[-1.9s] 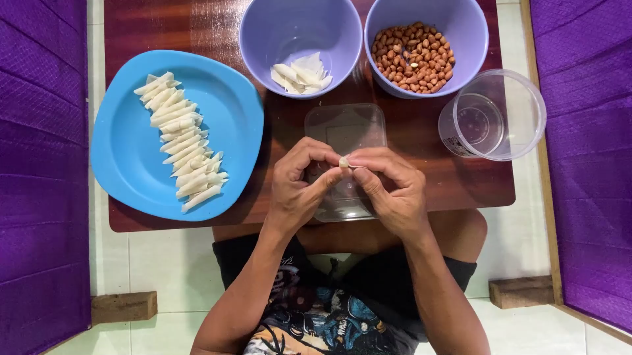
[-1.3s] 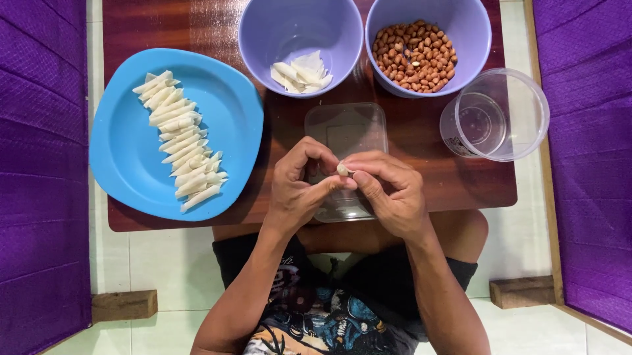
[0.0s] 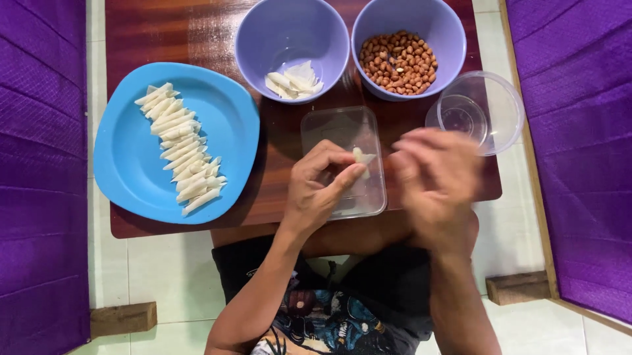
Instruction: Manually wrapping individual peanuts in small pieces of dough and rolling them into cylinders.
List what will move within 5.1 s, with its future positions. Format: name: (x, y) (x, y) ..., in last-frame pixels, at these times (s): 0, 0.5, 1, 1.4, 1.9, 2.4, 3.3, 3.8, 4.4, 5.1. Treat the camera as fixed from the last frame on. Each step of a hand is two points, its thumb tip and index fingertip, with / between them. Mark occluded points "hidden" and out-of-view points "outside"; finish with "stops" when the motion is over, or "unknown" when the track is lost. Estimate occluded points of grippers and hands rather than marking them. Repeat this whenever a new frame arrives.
small rolled dough cylinder: (361, 161) (403, 145) (390, 159) (364, 157) (336, 183) (319, 166) (335, 158) (340, 162) (345, 158) (285, 171)
left hand: (365, 168)/(364, 158) (404, 151)/(404, 152) (391, 162)/(391, 162) (370, 170)/(369, 166) (346, 194)/(336, 168) (315, 162)/(316, 153) (333, 174)/(331, 156) (337, 173)/(342, 163) (338, 169)/(341, 163) (288, 175)/(290, 162)
right hand: (396, 154)/(397, 145) (452, 145)/(457, 135) (411, 159)/(406, 140) (373, 167)/(370, 162) (339, 191)/(330, 184) (323, 172)/(321, 167) (338, 159)/(331, 157) (341, 162)/(334, 161) (346, 160)/(339, 160) (294, 173)/(288, 171)

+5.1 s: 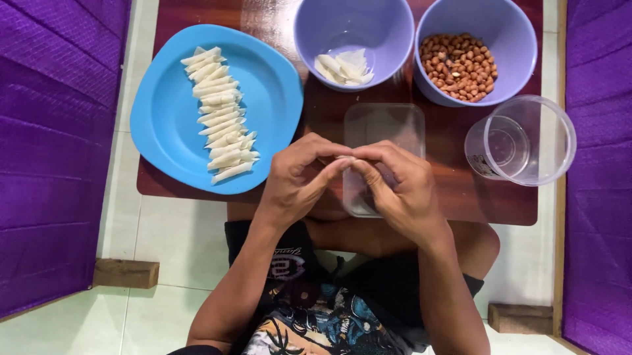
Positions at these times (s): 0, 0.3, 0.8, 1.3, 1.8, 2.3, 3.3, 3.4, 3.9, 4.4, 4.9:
small rolled dough cylinder: (346, 158) (275, 157) (210, 113) (202, 103) hidden hidden hidden hidden hidden hidden hidden
purple bowl of dough wrappers: (354, 37) (354, 37) (354, 37) (354, 37) (354, 37) (354, 37) (354, 70) (353, 75) (356, 82) (358, 81) (355, 57)
square white dough wrapper: hidden hidden hidden hidden hidden hidden hidden hidden hidden (332, 91) (363, 105)
left hand: (348, 163)/(352, 149) (252, 156)/(253, 150) (161, 121)/(172, 104) (165, 107)/(167, 89) (151, 87)/(173, 67) (152, 87)/(171, 67) (311, 105)/(284, 72) (301, 107)/(295, 69) (304, 116)/(294, 70) (310, 117)/(297, 71) (307, 87)/(279, 34)
right hand: (354, 162)/(347, 158) (289, 155)/(281, 153) (225, 108)/(225, 113) (224, 87)/(221, 87) (209, 80)/(209, 84) (210, 82)/(210, 83) (358, 130)/(348, 125) (363, 140)/(349, 129) (361, 97)/(363, 96) (335, 96)/(344, 93) (375, 111)/(370, 90)

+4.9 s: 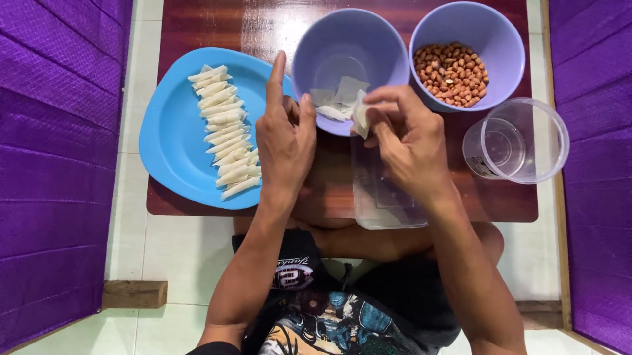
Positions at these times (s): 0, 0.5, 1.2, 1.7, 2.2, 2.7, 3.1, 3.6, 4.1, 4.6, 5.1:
purple bowl of dough wrappers: (351, 71) (356, 53) stops
square white dough wrapper: (360, 116) (388, 152) (382, 173) (377, 171) (385, 163) (385, 162) (382, 161) (383, 156) (376, 173) stops
left hand: (306, 102)/(277, 54) (365, 152)/(356, 131) (378, 160)/(382, 169) (377, 160)/(378, 173) (385, 156)/(387, 155) (383, 153)/(380, 164) (380, 154)/(386, 156) (377, 150)/(374, 128) (375, 160)/(382, 156) stops
right hand: (372, 121)/(367, 102) (398, 152)/(405, 133) (386, 175)/(386, 157) (383, 171)/(384, 158) (398, 163)/(401, 150) (388, 159)/(383, 163) (392, 159)/(392, 154) (386, 167)/(387, 158) (379, 163)/(378, 157) (380, 162)/(380, 156) (380, 163)/(382, 149)

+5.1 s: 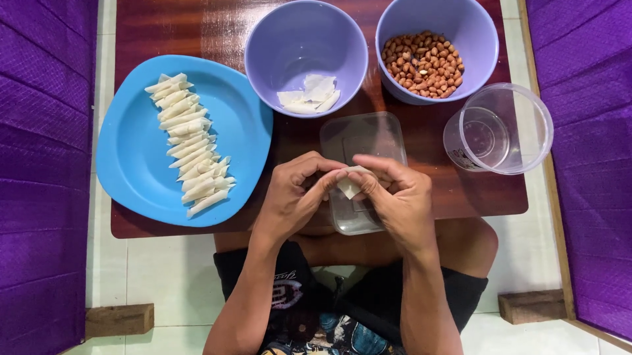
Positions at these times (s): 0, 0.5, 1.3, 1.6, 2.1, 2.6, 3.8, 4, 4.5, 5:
square white dough wrapper: (350, 183) (351, 184) (352, 179) (349, 170) (354, 170) (353, 169) (349, 166) (347, 164) (373, 178) (362, 182)
left hand: (342, 173)/(349, 167) (349, 174)/(351, 167) (354, 181)/(349, 172) (350, 179)/(349, 171) (348, 179)/(351, 177) (349, 179)/(349, 181) (343, 174)/(339, 175) (328, 161)/(324, 164) (344, 184)/(332, 168) (353, 196)/(347, 182)
right hand: (353, 172)/(353, 157) (353, 172)/(351, 165) (355, 169)/(355, 165) (354, 170)/(353, 171) (359, 170)/(360, 159) (356, 172)/(356, 161) (361, 171)/(365, 152) (361, 169)/(362, 159) (402, 184)/(387, 176) (377, 188)/(374, 182)

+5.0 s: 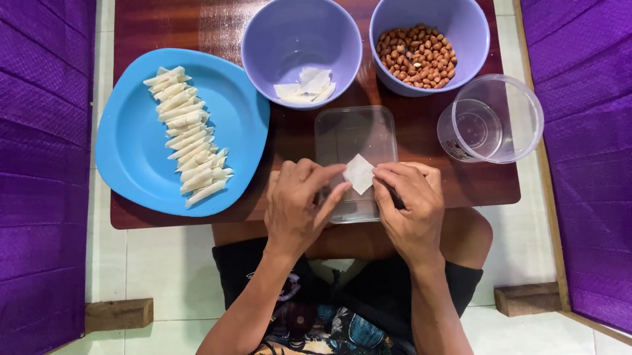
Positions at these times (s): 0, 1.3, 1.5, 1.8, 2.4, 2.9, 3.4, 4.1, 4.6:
left hand: (350, 185)/(344, 171) (385, 98)/(393, 68) (383, 90)/(391, 74) (388, 91)/(392, 83) (386, 98)/(394, 97) (382, 99)/(393, 98) stops
right hand: (373, 177)/(370, 171) (443, 54)/(438, 33) (387, 77)/(392, 35) (417, 53)/(401, 28) (431, 54)/(420, 49) (424, 62)/(419, 56) (403, 66)/(406, 61) (409, 70)/(418, 67) (422, 59)/(423, 58)

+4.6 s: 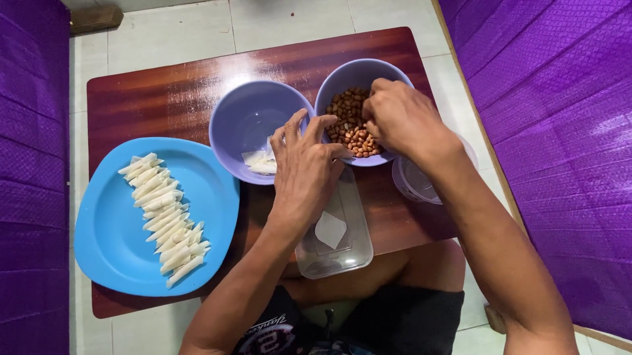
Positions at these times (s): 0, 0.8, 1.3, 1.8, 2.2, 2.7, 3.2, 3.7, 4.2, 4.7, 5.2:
left hand: (341, 162)/(352, 158) (342, 163)/(352, 160) (341, 164)/(352, 160) (347, 161)/(352, 137) (336, 254)/(340, 249) (333, 251)/(337, 245) (336, 255)/(335, 247) (335, 252)/(336, 248) (332, 249)/(332, 243) (332, 248)/(333, 243) (330, 243)/(332, 241)
right hand: (372, 120)/(374, 117) (364, 119)/(361, 118) (370, 102)/(364, 103) (379, 182)/(370, 168) (348, 253)/(341, 247) (344, 256)/(341, 251) (347, 250)/(345, 249) (347, 258)/(341, 254) (340, 247)/(340, 245) stops

